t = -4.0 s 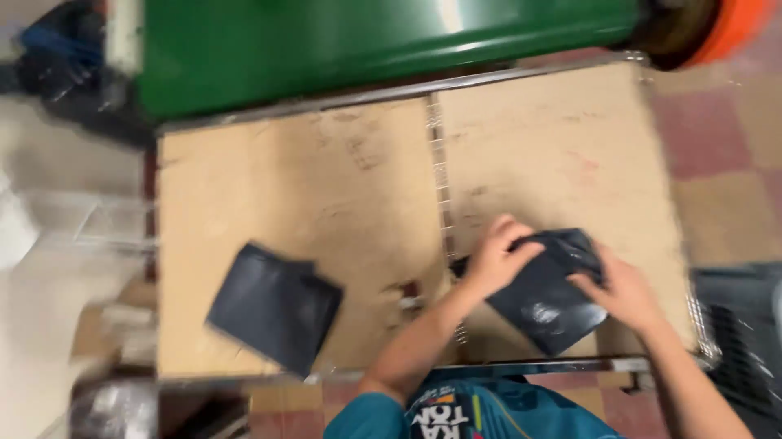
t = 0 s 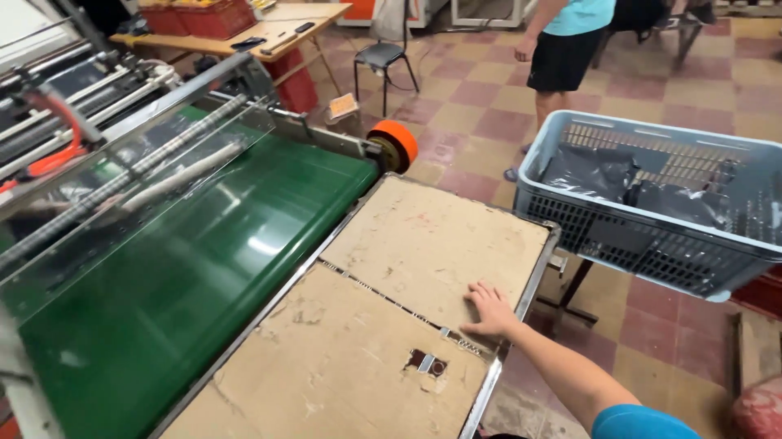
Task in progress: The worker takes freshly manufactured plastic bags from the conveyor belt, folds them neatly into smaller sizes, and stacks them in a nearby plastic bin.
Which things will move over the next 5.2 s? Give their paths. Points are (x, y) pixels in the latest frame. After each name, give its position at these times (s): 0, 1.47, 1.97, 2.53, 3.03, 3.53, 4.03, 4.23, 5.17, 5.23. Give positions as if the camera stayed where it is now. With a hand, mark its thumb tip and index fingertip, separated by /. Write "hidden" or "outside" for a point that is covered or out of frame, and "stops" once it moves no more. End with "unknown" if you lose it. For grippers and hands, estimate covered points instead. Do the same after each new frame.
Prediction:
black plastic bag: hidden hidden (75, 206) (75, 206) (181, 345) (239, 400) outside outside outside outside
black plastic bag: hidden hidden (185, 146) (185, 146) (332, 224) (425, 263) stops
right hand: (460, 331)/(463, 299) (459, 335)/(458, 306) (371, 266)/(374, 268) (331, 222)/(328, 234) (399, 250)/(398, 250) (431, 393)/(419, 417) (385, 414)/(383, 402) (384, 412)/(381, 384) outside/(418, 432) outside/(416, 436)

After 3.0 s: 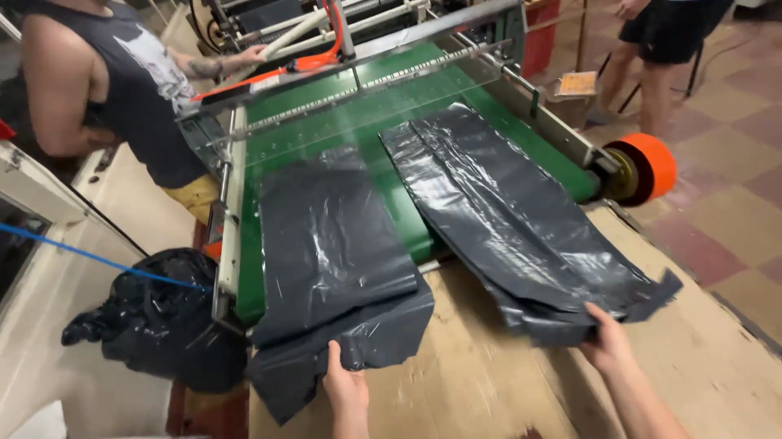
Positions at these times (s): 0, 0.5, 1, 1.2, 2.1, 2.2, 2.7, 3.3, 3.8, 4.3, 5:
black plastic bag: (332, 274) (352, 353) outside (371, 437) outside outside outside outside (385, 399) (393, 397) outside
black plastic bag: (513, 226) (589, 317) stops
right hand: (579, 303)/(577, 301) outside outside outside/(477, 426) outside outside outside outside (429, 326)/(432, 319) (407, 306)/(399, 283) outside

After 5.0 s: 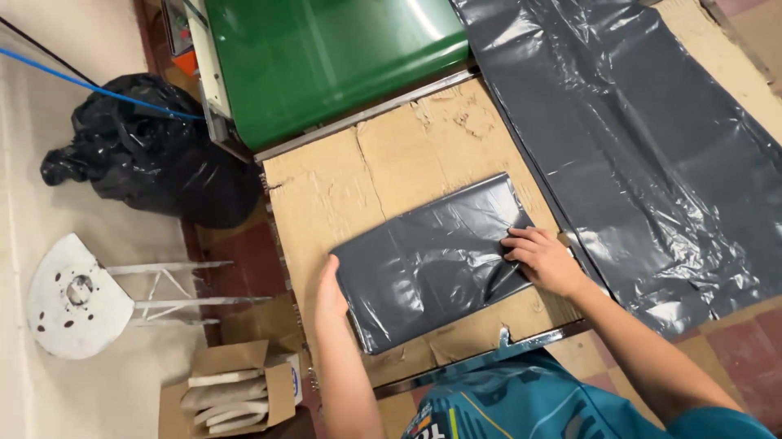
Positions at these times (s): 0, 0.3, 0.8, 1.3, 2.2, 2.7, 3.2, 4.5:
black plastic bag: (434, 262) (439, 264) (439, 257) (449, 280) (421, 280) stops
black plastic bag: (629, 152) (629, 152) (629, 152) (629, 152) (572, 118) (547, 119) (566, 115) (525, 198)
left hand: (332, 254)/(348, 251) (424, 243)/(403, 222) (412, 324)/(372, 293) (421, 352)/(418, 358) (441, 269)/(418, 255) (617, 302)/(629, 246) (542, 247)/(558, 237) (548, 114)/(541, 98)
right hand: (519, 260)/(512, 257) (425, 261)/(423, 228) (446, 247)/(456, 210) (459, 368)/(443, 330) (730, 221)/(744, 201) (767, 200)/outside outside (624, 65)/(637, 45)

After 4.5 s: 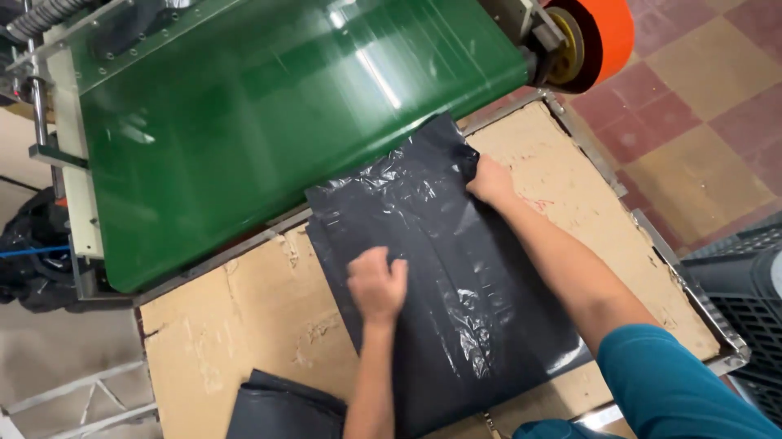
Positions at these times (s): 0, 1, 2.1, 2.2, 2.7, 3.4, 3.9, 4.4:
black plastic bag: (287, 412) (287, 412) (287, 412) (287, 412) (287, 412) (287, 412) (302, 426) (305, 423)
black plastic bag: (440, 280) (452, 344) (470, 344) (470, 351) (517, 356) (547, 388) (292, 429) (299, 424)
left hand: (384, 259)/(369, 249) (367, 393)/(334, 366) outside/(428, 424) outside/(437, 438) (473, 333)/(484, 357) outside (230, 436)/(212, 434) (257, 418)/(239, 404)
right hand: (472, 185)/(483, 164) (563, 326)/(540, 313) (489, 411)/(477, 393) outside/(452, 414) outside (558, 399)/(558, 383) outside/(319, 438) outside/(337, 424)

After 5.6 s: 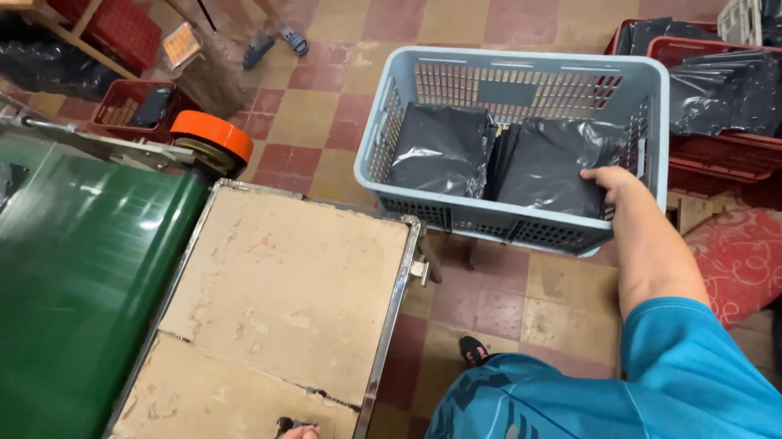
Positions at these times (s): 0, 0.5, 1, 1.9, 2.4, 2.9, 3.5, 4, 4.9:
right hand: (576, 167)/(581, 171) (586, 169)/(600, 150) (530, 211)/(518, 169) (287, 432)/(268, 420) outside/(275, 414) (214, 424)/(216, 397) (171, 337)/(185, 328) (159, 311)/(174, 311) outside/(301, 429)

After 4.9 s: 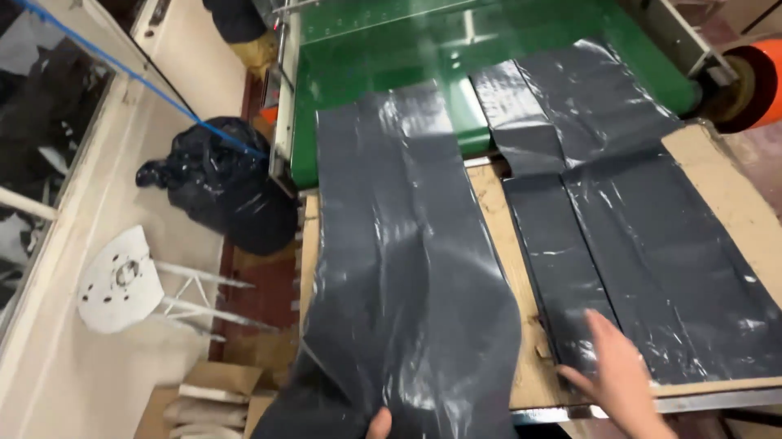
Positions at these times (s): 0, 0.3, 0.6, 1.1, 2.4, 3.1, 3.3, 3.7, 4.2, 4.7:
black plastic bag: (394, 167) (404, 300) (391, 234) (406, 252) (414, 313) (419, 327) (424, 326) (431, 370) (432, 348) (443, 353)
black plastic bag: (617, 219) (617, 219) (617, 219) (617, 219) (617, 219) (617, 219) (617, 219) (617, 219) (617, 219) (661, 233)
right hand: (566, 366)/(595, 344) (513, 361)/(520, 357) (469, 248)/(473, 243) (507, 308)/(516, 302) (487, 337)/(485, 332) (444, 298)/(459, 263) (427, 357)/(430, 320) (440, 435)/(432, 427) (515, 374)/(503, 371) (732, 313)/outside

